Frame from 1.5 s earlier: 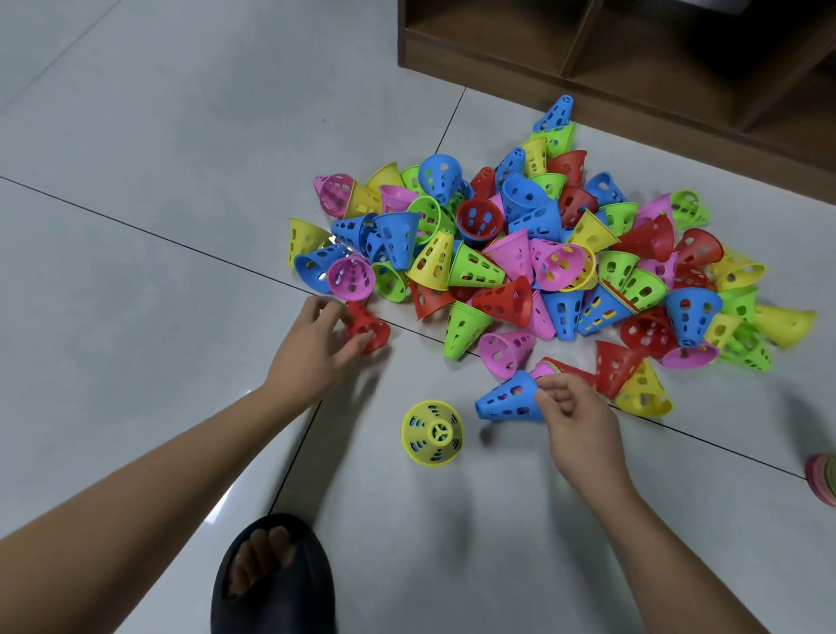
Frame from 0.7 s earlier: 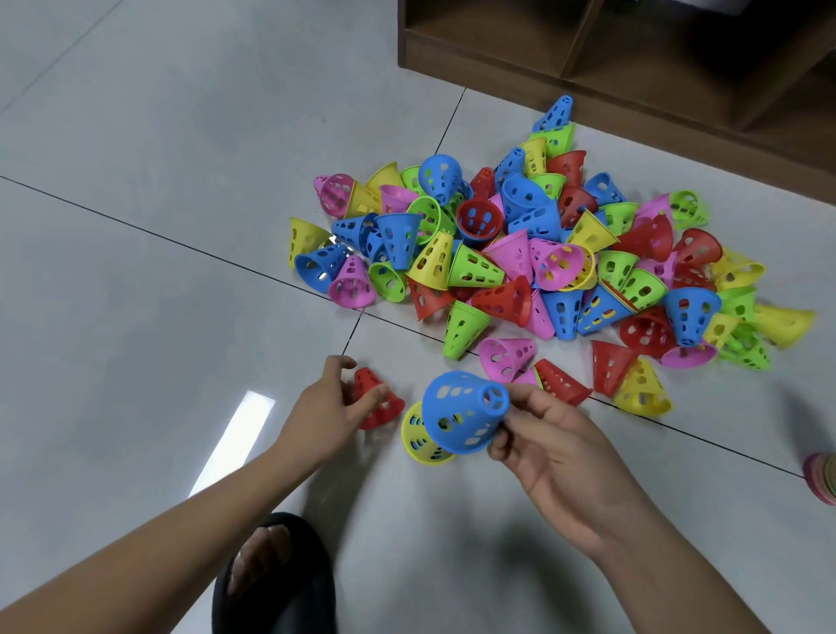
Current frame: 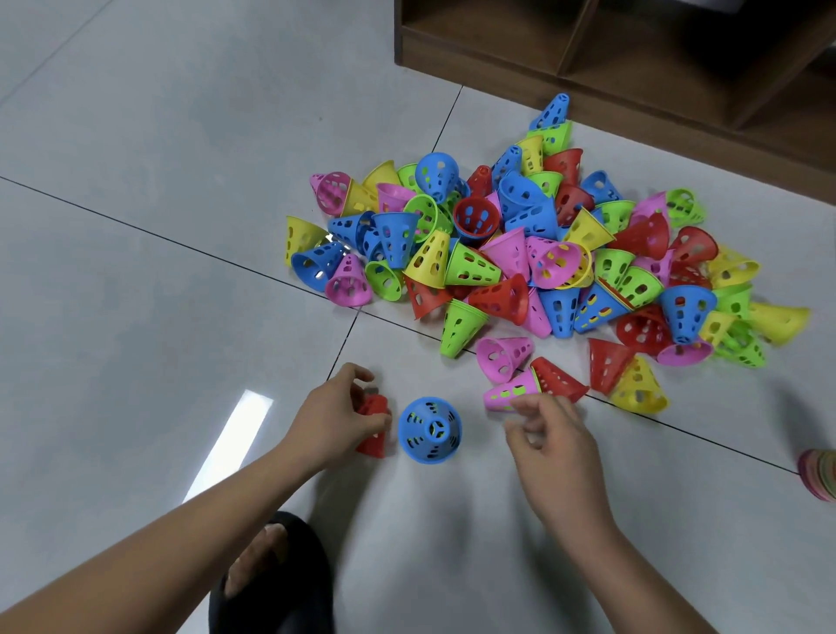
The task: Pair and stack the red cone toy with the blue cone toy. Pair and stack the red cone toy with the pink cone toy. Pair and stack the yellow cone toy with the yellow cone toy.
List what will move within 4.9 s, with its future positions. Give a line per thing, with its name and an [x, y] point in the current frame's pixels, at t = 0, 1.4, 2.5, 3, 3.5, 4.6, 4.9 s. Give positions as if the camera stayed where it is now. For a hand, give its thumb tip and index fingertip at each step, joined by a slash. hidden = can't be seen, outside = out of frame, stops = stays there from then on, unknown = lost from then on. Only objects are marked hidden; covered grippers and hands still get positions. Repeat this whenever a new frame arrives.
red perforated cone: [374, 425] [412, 436] hidden hidden hidden hidden hidden
pink cone with green inside: [512, 391] [449, 419] [536, 430] outside outside outside outside
stack of multicolored cones: [430, 433] hidden [519, 428] [797, 480] outside outside outside
left hand: [388, 416]/[373, 379] [449, 455]/[437, 398] [536, 412]/[518, 396] outside/[807, 453] outside [736, 514]/[725, 515] [627, 481]/[621, 495]
right hand: [512, 426]/[508, 409] [486, 419]/[469, 411] [529, 392]/[504, 407] outside/[806, 465] outside outside outside

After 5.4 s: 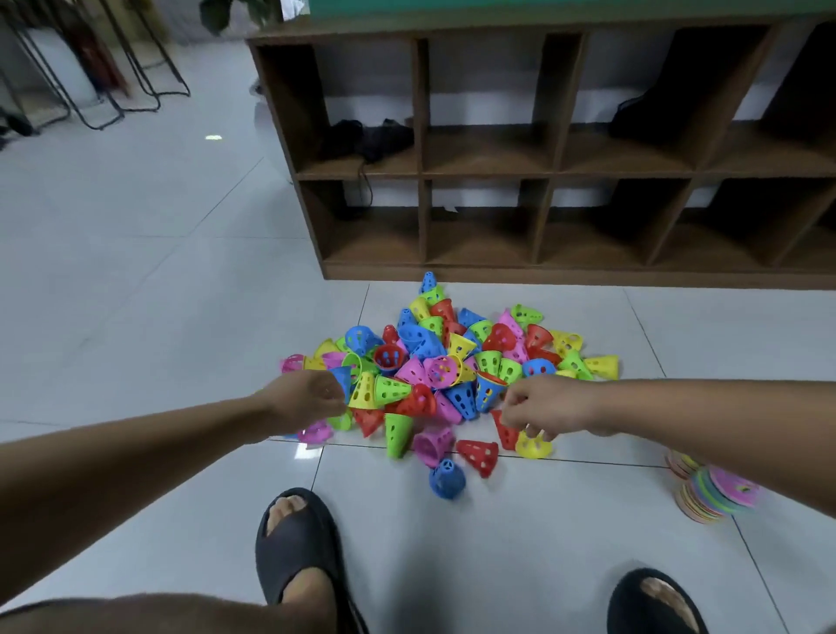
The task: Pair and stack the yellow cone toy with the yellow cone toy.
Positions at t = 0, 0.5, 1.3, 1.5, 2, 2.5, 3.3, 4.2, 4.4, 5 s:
yellow perforated cone: hidden hidden [279, 401] [282, 407] [297, 389] [412, 481] outside outside outside [431, 524]
yellow perforated cone: [533, 444] [533, 444] [533, 444] [524, 436] [529, 415] [467, 437] [477, 498] [472, 537] [473, 536] [473, 513]
left hand: [342, 409]/[337, 411] [294, 402]/[293, 387] [286, 410]/[272, 395] [296, 412]/[271, 400] [307, 407]/[283, 386] [397, 485]/[412, 458] [423, 578]/[438, 548] outside outside [419, 521]/[415, 533]
right hand: [508, 420]/[519, 423] [473, 397]/[478, 393] [523, 427]/[539, 403] [514, 427]/[537, 413] [518, 415]/[528, 419] [461, 444]/[467, 427] [473, 509]/[474, 480] [469, 555]/[476, 524] [468, 554]/[474, 524] [471, 526]/[472, 494]

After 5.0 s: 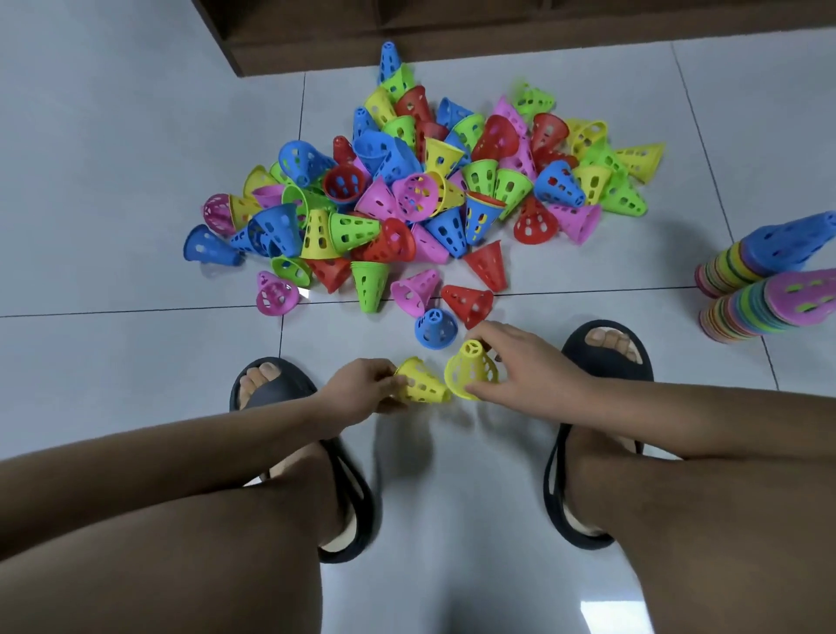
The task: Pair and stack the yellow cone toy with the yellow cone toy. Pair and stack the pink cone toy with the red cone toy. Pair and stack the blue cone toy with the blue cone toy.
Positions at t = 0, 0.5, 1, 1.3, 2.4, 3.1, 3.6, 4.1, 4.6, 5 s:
yellow perforated cone: [470, 370] [437, 360] [422, 346] [422, 346] [422, 346] hidden hidden hidden hidden hidden
red perforated cone: [468, 305] [468, 305] [468, 305] [468, 299] [444, 308] [405, 345] hidden hidden hidden hidden
pink perforated cone: [276, 294] [276, 294] [276, 294] [282, 292] [318, 281] [414, 307] [405, 308] stops
blue perforated cone: [435, 328] [435, 328] [435, 328] [435, 328] [435, 328] [435, 328] [435, 328] [444, 319] [457, 326] [461, 337]
blue perforated cone: [210, 247] [210, 247] [210, 247] [210, 247] [210, 247] [210, 247] [210, 247] [212, 224] [232, 266] [251, 283]
left hand: [408, 379]/[403, 391] [412, 368]/[409, 374] [359, 318]/[361, 310] [306, 276]/[303, 283] [339, 302]/[327, 267] [423, 333]/[416, 291] [409, 326]/[403, 298] [218, 233]/[222, 213] [230, 289]/[222, 255] [262, 306]/[244, 280]
right hand: [468, 386]/[469, 351] [440, 377]/[433, 340] [448, 315]/[448, 299] [465, 311]/[461, 291] [426, 323]/[421, 282] [421, 356]/[414, 299] [456, 324]/[429, 303] [475, 333]/[442, 309] [477, 328]/[450, 312] [463, 333]/[454, 308]

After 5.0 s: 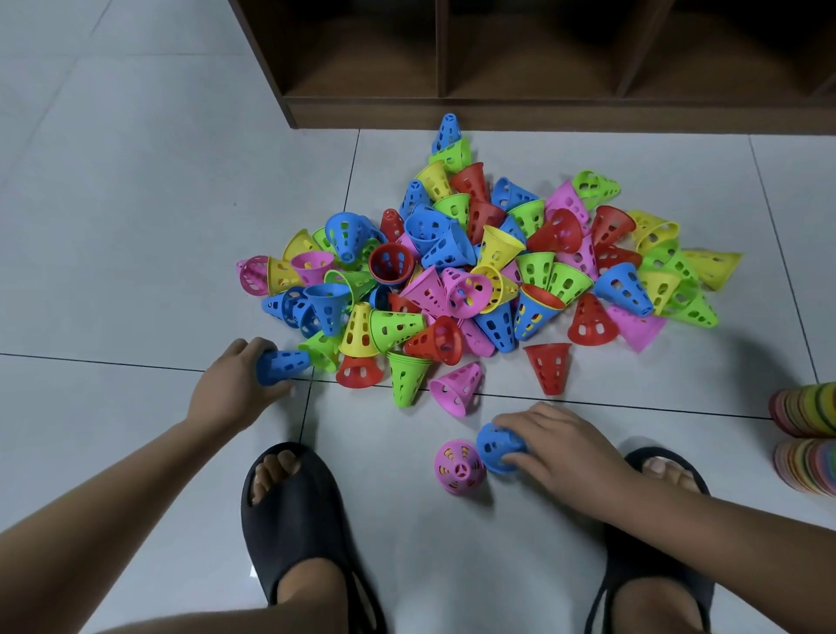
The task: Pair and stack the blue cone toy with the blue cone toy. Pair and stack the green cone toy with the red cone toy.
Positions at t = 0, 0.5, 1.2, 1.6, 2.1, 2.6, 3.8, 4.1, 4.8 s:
blue perforated cone: [500, 447] [473, 473] hidden hidden hidden hidden hidden hidden hidden
blue perforated cone: [281, 365] [350, 365] [468, 464] [465, 471] stops
red perforated cone: [549, 366] [549, 366] [549, 366] [549, 369] [517, 423] [476, 478] outside outside [522, 498]
green perforated cone: [408, 376] [408, 376] [408, 376] [408, 376] [408, 383] [408, 405] [403, 431] [402, 448] [441, 481]
left hand: [289, 386]/[273, 355] [366, 382]/[346, 348] [484, 488]/[480, 431] [458, 459]/[451, 416] [422, 398]/[403, 361] [410, 431]/[392, 382] [405, 456]/[401, 407] [404, 472]/[400, 424] [425, 499]/[461, 431]
right hand: [508, 457]/[500, 424] [472, 476]/[467, 429] [528, 423]/[519, 395] [554, 386]/[538, 348] [527, 401]/[528, 411] [493, 448]/[499, 466] [527, 605]/[512, 546] outside/[518, 594] [519, 528]/[504, 460]

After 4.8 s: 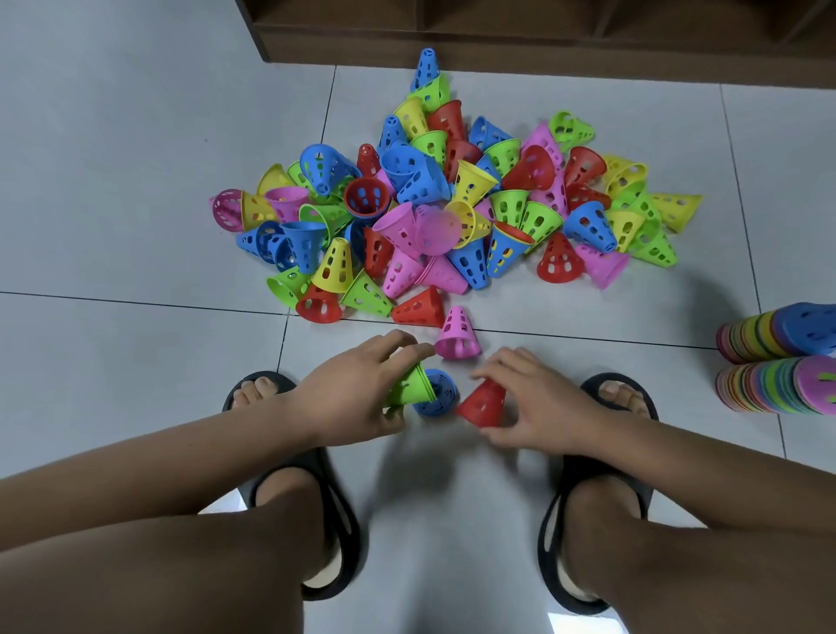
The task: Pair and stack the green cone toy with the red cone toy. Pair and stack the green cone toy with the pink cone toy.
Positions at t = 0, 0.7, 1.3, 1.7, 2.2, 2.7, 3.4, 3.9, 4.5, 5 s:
red perforated cone: [485, 404] [476, 359] [450, 370] [446, 366] [440, 358] [454, 354] [454, 354] hidden hidden hidden
green perforated cone: [410, 387] [435, 380] [423, 375] [437, 392] hidden hidden hidden hidden hidden hidden
green perforated cone: [366, 295] [366, 295] [366, 295] [366, 295] [366, 295] [377, 299] [459, 325] [449, 363] [441, 333] [441, 333]
pink perforated cone: [457, 336] [457, 336] [457, 336] [457, 336] [457, 336] [457, 318] [501, 350] [490, 399] [456, 385] [458, 391]
left hand: [396, 409]/[430, 347] [419, 408]/[426, 358] [434, 399]/[433, 353] [395, 365]/[406, 328] [349, 323]/[376, 287] [353, 330]/[367, 299] [463, 357]/[456, 321] [442, 393]/[449, 359] [422, 363]/[438, 325] [416, 322]/[419, 303]
right hand: [483, 434]/[471, 378] [482, 384]/[478, 325] [464, 391]/[448, 334] [465, 394]/[438, 351] [463, 390]/[444, 376] [471, 338]/[449, 326] [482, 365]/[499, 317] [482, 362]/[503, 330] [461, 391]/[475, 359] [465, 415]/[462, 377]

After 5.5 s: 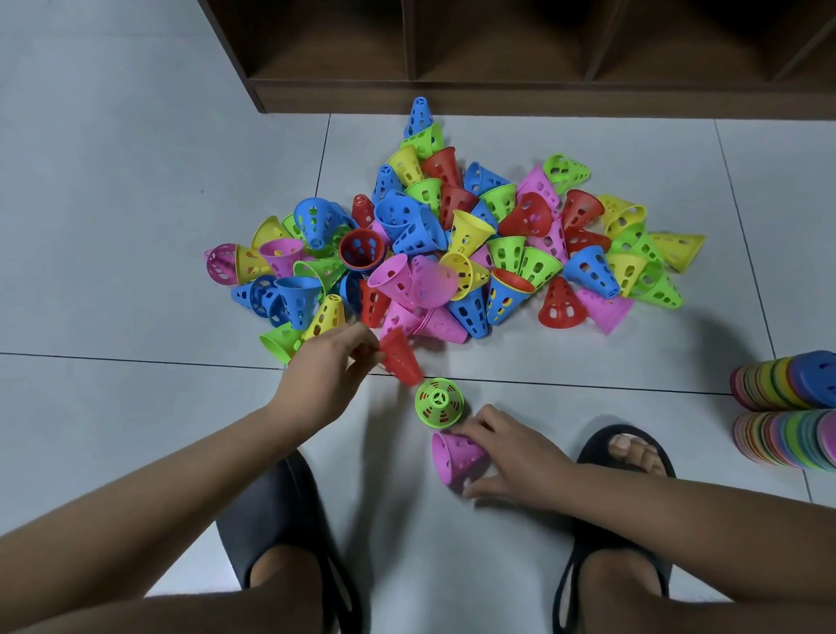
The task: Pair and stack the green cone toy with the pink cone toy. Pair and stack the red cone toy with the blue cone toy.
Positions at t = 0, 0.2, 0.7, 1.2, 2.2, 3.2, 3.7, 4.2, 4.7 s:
pink perforated cone: [457, 457] [458, 462] [484, 416] [445, 391] [425, 398] [425, 398] hidden hidden hidden
red perforated cone: [400, 356] [422, 340] [443, 384] [419, 398] hidden hidden hidden hidden hidden
red perforated cone: [310, 363] [310, 363] [310, 363] [310, 363] [338, 386] [369, 335] [429, 399] [442, 380] [425, 388]
blue cone with red inside: [508, 295] [508, 295] [508, 295] [508, 295] [513, 308] [443, 380] [446, 383] [450, 387] [453, 391]
left hand: [381, 354]/[374, 353] [396, 346]/[385, 351] [415, 387]/[413, 400] [391, 398]/[396, 397] [349, 376]/[318, 381] [393, 354]/[356, 311] [444, 422]/[440, 372] [450, 396]/[437, 366] [441, 408]/[434, 369]
right hand: [466, 494]/[449, 427] [460, 483]/[450, 434] [482, 438]/[496, 411] [461, 409]/[459, 372] [528, 317]/[535, 316] [471, 374]/[462, 378] [458, 412]/[451, 412] [447, 428]/[436, 426] [455, 441]/[441, 426]

